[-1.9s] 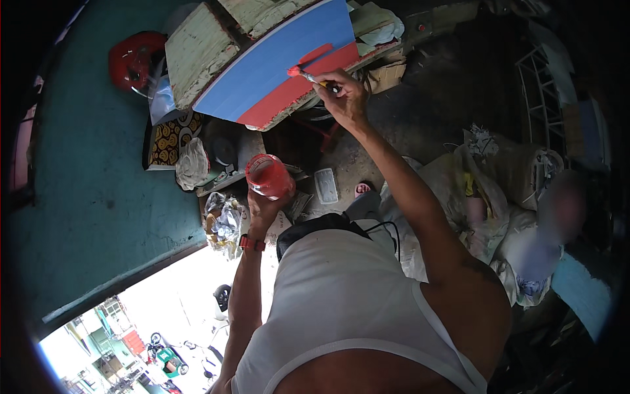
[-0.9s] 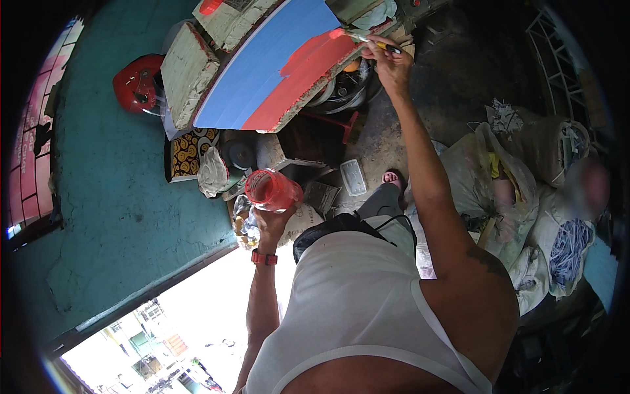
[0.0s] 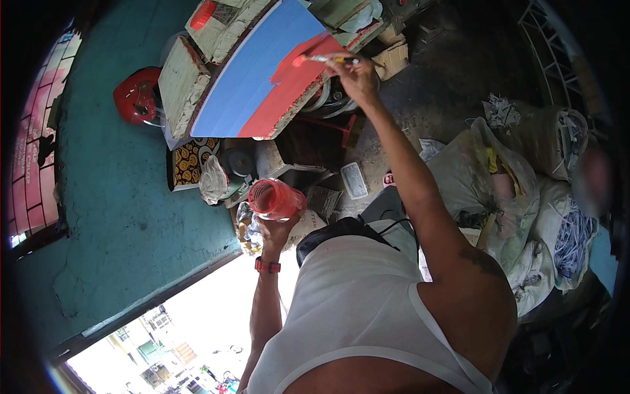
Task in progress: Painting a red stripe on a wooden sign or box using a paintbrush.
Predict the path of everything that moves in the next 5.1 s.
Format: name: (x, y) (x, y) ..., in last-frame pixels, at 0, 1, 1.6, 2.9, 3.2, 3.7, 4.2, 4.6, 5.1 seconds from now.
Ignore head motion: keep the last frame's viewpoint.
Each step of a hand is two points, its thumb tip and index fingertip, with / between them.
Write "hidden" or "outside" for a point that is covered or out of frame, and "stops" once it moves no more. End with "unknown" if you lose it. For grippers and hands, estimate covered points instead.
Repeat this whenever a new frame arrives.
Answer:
paintbrush with yellow and black handle: (326, 59) (312, 83) (325, 61) (366, 32) (290, 98) (340, 56) (362, 35) (308, 74) (298, 94)
left hand: (303, 214)/(276, 191) (304, 214)/(274, 191) (302, 218)/(272, 195) (299, 213)/(266, 189) (299, 214)/(265, 190) (296, 219)/(268, 199) (294, 217)/(260, 195) (297, 209)/(264, 185) (298, 214)/(265, 190)
right hand: (331, 63)/(328, 58) (309, 74)/(317, 82) (332, 51)/(334, 56) (371, 31)/(369, 32) (296, 97)/(293, 94) (341, 63)/(339, 55) (365, 41)/(362, 34) (315, 74)/(312, 69) (304, 95)/(301, 90)

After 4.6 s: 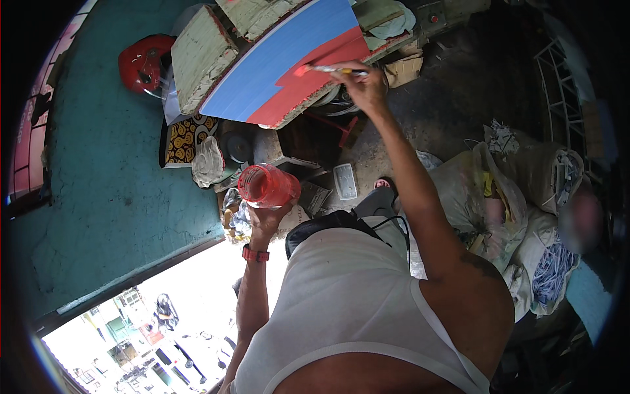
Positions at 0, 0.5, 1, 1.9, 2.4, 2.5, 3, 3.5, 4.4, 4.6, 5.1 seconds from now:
paintbrush with yellow and black handle: (333, 70) (319, 89) (325, 78) (408, 48) (272, 203) (271, 207) (274, 216) (292, 172) (300, 129) (298, 128) (292, 126)
clear plastic jar of red paint: (269, 186) (270, 191) (272, 193) (272, 187) (282, 181) (280, 186) (280, 200) (282, 173) (287, 140) stops
left hand: (297, 204)/(265, 175) (296, 210)/(265, 180) (297, 210)/(268, 183) (298, 203)/(270, 175) (294, 196)/(267, 169) (290, 199)/(263, 172) (284, 207)/(264, 183) (288, 189)/(268, 163) (298, 159)/(273, 131) (294, 157)/(270, 131) (295, 154)/(271, 129)
right hand: (340, 71)/(338, 66) (326, 91)/(324, 85) (330, 83)/(328, 76) (413, 53)/(413, 48) (279, 205)/(270, 201) (276, 208)/(268, 205) (273, 214)/(274, 209) (300, 164)/(306, 165) (306, 112)/(315, 120) (308, 111)/(317, 123) (304, 121)/(302, 117)

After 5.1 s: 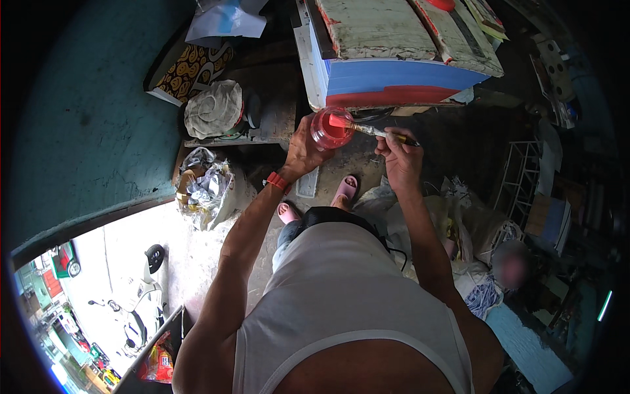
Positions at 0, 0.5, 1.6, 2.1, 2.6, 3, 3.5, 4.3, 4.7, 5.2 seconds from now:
paintbrush with yellow and black handle: (374, 131) (384, 120) (399, 121) (402, 121) (379, 118) (362, 123) (363, 121) (375, 114) (462, 124) (442, 109)
clear plastic jar of red paint: (332, 128) (316, 133) (243, 194) (235, 197) (229, 204) (227, 205) (227, 203) (240, 207) (268, 198) (290, 190)
left hand: (336, 150)/(322, 114) (325, 153)/(310, 124) (259, 213)/(245, 184) (252, 218)/(236, 188) (248, 223)/(230, 193) (245, 224)/(226, 192) (247, 223)/(230, 190) (258, 227)/(243, 195) (284, 219)/(269, 189) (303, 214)/(293, 183)
right hand: (392, 135)/(389, 130) (402, 120)/(401, 125) (389, 123)/(396, 124) (390, 122)/(396, 123) (366, 122)/(372, 122) (349, 128)/(357, 129) (347, 125)/(355, 125) (379, 120)/(382, 116) (457, 129)/(461, 126) (441, 114)/(443, 110)

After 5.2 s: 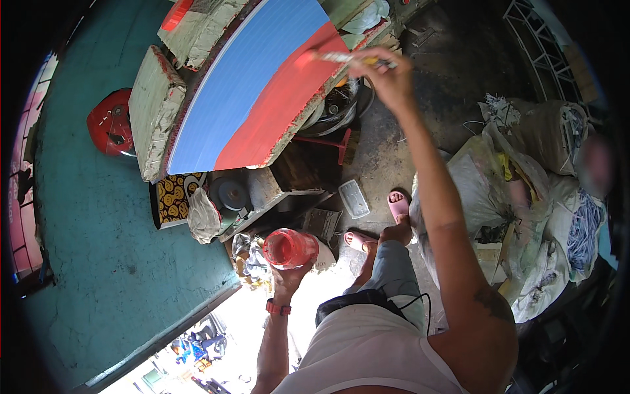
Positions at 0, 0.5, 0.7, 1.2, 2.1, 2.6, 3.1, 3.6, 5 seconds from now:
paintbrush with yellow and black handle: (346, 58) (319, 97) (329, 64) (344, 65) (335, 91) (386, 31) (291, 99) (340, 71) (397, 24)
clear plastic jar of red paint: (289, 248) (298, 244) (298, 241) (304, 238) (305, 240) (304, 241) (303, 233) (298, 238) (285, 248)
left hand: (314, 263)/(290, 240) (321, 257)/(296, 235) (324, 254)/(297, 231) (329, 253)/(301, 229) (333, 254)/(304, 229) (331, 254)/(301, 230) (330, 246)/(301, 223) (324, 251)/(295, 227) (310, 260)/(283, 238)
right hand: (351, 64)/(350, 58) (326, 84)/(328, 91) (338, 52)/(339, 60) (354, 56)/(354, 61) (350, 81)/(349, 86) (394, 31)/(392, 35) (299, 93)/(301, 98) (357, 58)/(359, 66) (407, 26)/(407, 32)

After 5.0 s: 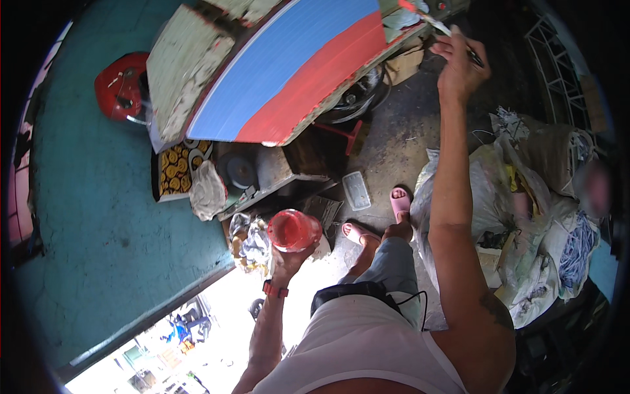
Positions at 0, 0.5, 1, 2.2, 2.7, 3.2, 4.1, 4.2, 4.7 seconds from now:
paintbrush with yellow and black handle: (441, 28) (269, 170) (323, 103) (311, 114) (371, 99) (266, 176) (270, 219) (265, 220) (233, 310)
clear plastic jar of red paint: (293, 230) (263, 252) (254, 260) (256, 267) hidden hidden (271, 255) (263, 257) (251, 259)
left hand: (318, 245)/(291, 221) (287, 266)/(261, 242) (277, 273)/(254, 251) (281, 279)/(257, 255) unknown
right hand: (450, 32)/(448, 37) (274, 172)/(277, 176) (325, 114)/(324, 118) (310, 125)/(310, 128) (371, 106)/(372, 108) (274, 176)/(276, 182) (277, 222)/(277, 212) (282, 224)/(278, 211) (241, 309)/(231, 310)

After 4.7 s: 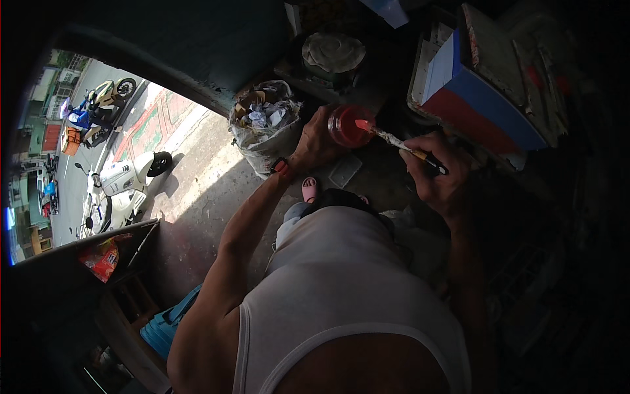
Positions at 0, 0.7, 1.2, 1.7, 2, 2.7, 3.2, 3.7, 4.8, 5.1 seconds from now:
paintbrush with yellow and black handle: (399, 144) (400, 149) (418, 155) (475, 155) (490, 156) (493, 154) (511, 149) (509, 151) (511, 161) (522, 177)
clear plastic jar of red paint: (349, 126) (380, 148) (399, 149) (437, 138) (447, 136) (452, 135) (457, 143) (420, 139) (403, 139) (404, 142)
left hand: (354, 144)/(341, 106) (376, 156)/(377, 123) (391, 157)/(398, 124) (428, 152)/(434, 120) (439, 155)/(447, 117) (446, 158)/(448, 118) (459, 165)/(453, 133) (421, 166)/(422, 131) (404, 169)/(405, 134) (405, 172)/(406, 136)
right hand: (407, 152)/(410, 145) (398, 154)/(400, 147) (421, 155)/(423, 155) (486, 161)/(483, 158) (504, 164)/(501, 164) (506, 167)/(506, 164) (521, 159)/(517, 159) (512, 162)/(514, 157) (511, 168)/(514, 165) (521, 181)/(523, 178)

